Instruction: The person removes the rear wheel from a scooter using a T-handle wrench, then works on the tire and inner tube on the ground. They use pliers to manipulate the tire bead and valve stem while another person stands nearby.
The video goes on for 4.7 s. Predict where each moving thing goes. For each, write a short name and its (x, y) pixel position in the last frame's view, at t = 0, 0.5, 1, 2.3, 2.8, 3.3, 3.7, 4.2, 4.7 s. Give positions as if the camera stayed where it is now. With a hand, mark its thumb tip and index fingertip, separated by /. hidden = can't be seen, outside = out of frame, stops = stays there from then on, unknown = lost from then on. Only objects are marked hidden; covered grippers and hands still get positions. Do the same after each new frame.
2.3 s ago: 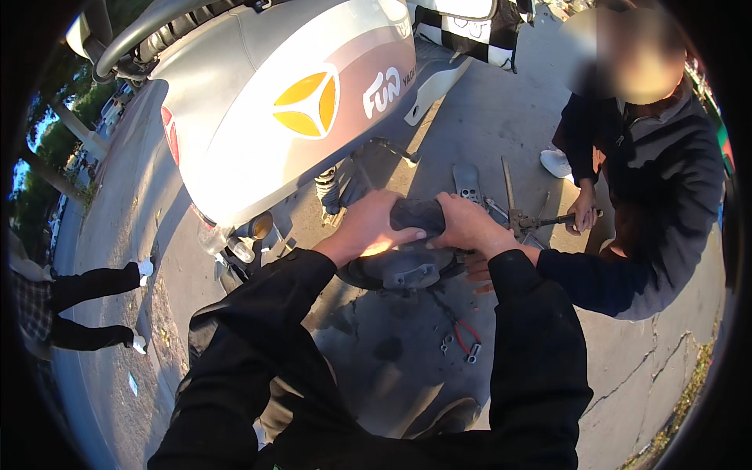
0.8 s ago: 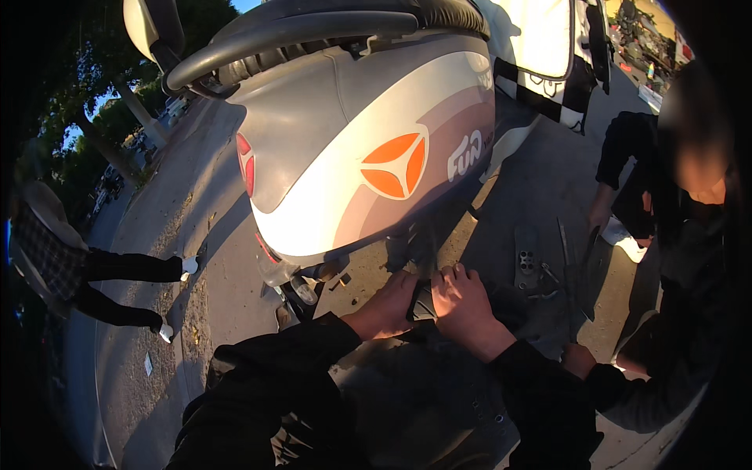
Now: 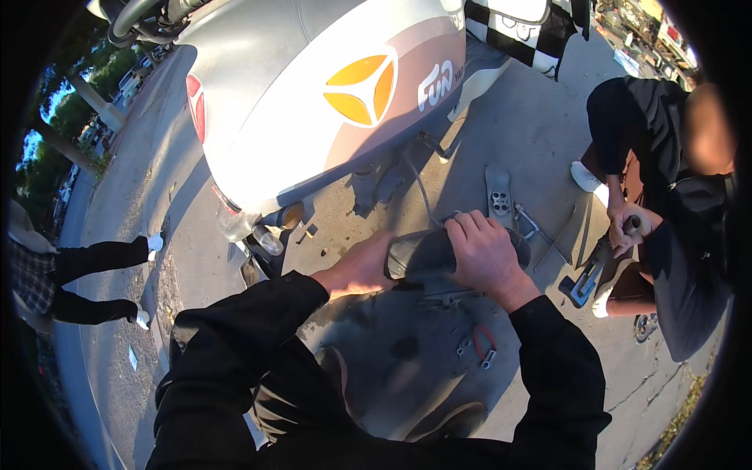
scooter wheel with black tire: (441, 261) (446, 245) (448, 254) (459, 255) (474, 251) (473, 252) (476, 252) (476, 251) (483, 246)
left hand: (401, 284)/(400, 237) (418, 251)/(419, 204) (421, 264)/(427, 228) (442, 265)/(442, 229) (438, 272)/(449, 207) (452, 256)/(450, 202) (460, 252)/(454, 199) (462, 251)/(454, 204) (464, 252)/(456, 209)
right hand: (455, 261)/(456, 225) (468, 257)/(483, 202) (452, 262)/(456, 223) (466, 261)/(474, 225) (516, 255)/(528, 214) (389, 353)/(391, 349) (401, 352)/(399, 348) (400, 348)/(400, 348) (401, 320)/(403, 314)

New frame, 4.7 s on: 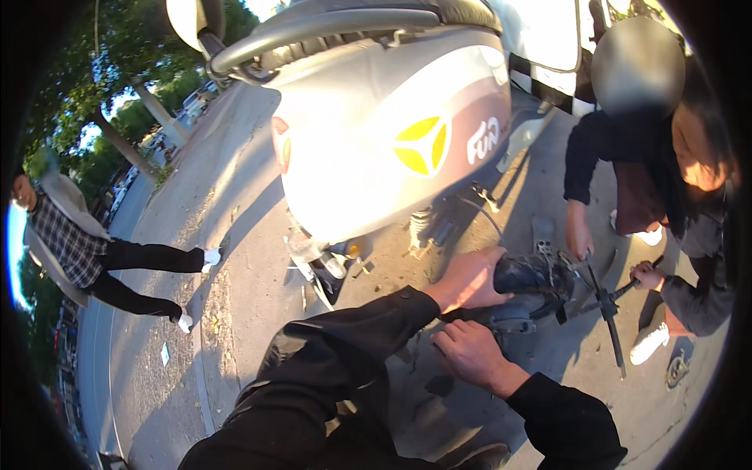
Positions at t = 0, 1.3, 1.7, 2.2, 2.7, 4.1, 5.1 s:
scooter wheel with black tire: (523, 288) (518, 289) (516, 287) (513, 289) (514, 294) (502, 292) (509, 302)
left hand: (505, 293)/(501, 253) (491, 276)/(488, 251) (489, 274)/(488, 250) (485, 280)/(489, 258) (479, 286)/(480, 256) (473, 299)/(477, 270) (477, 321)/(487, 286)
right hand: (441, 350)/(444, 345) (487, 270)/(490, 236) (485, 271)/(487, 235) (479, 275)/(481, 239) (472, 283)/(475, 246) (554, 220)/(556, 202) (560, 174)/(563, 188)

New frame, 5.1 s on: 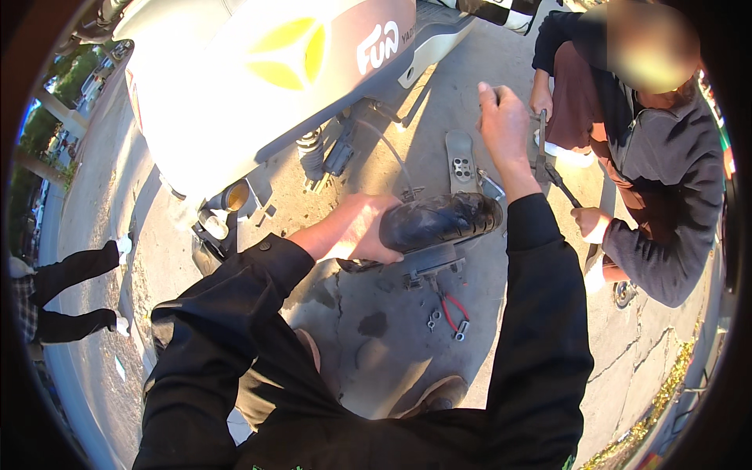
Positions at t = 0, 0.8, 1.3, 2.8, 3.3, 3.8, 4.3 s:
scooter wheel with black tire: (429, 230) (414, 230) (417, 223) (421, 202) (415, 202) stops
flat steel tire lever: (493, 186) (493, 186) hidden (502, 199) (525, 225) (507, 272) (445, 165)
left hand: (395, 257)/(400, 214) (366, 263)/(359, 208) (380, 246)/(381, 186) (390, 207)/(390, 183) (386, 205)/(385, 183) (390, 200)/(386, 183) (392, 194)/(386, 181)
right hand: (478, 85)/(483, 100) (403, 249)/(391, 198) (451, 225)/(460, 166) (532, 227)/(533, 220) (544, 252)/(550, 248) (550, 311)/(545, 287) (485, 151)/(500, 154)

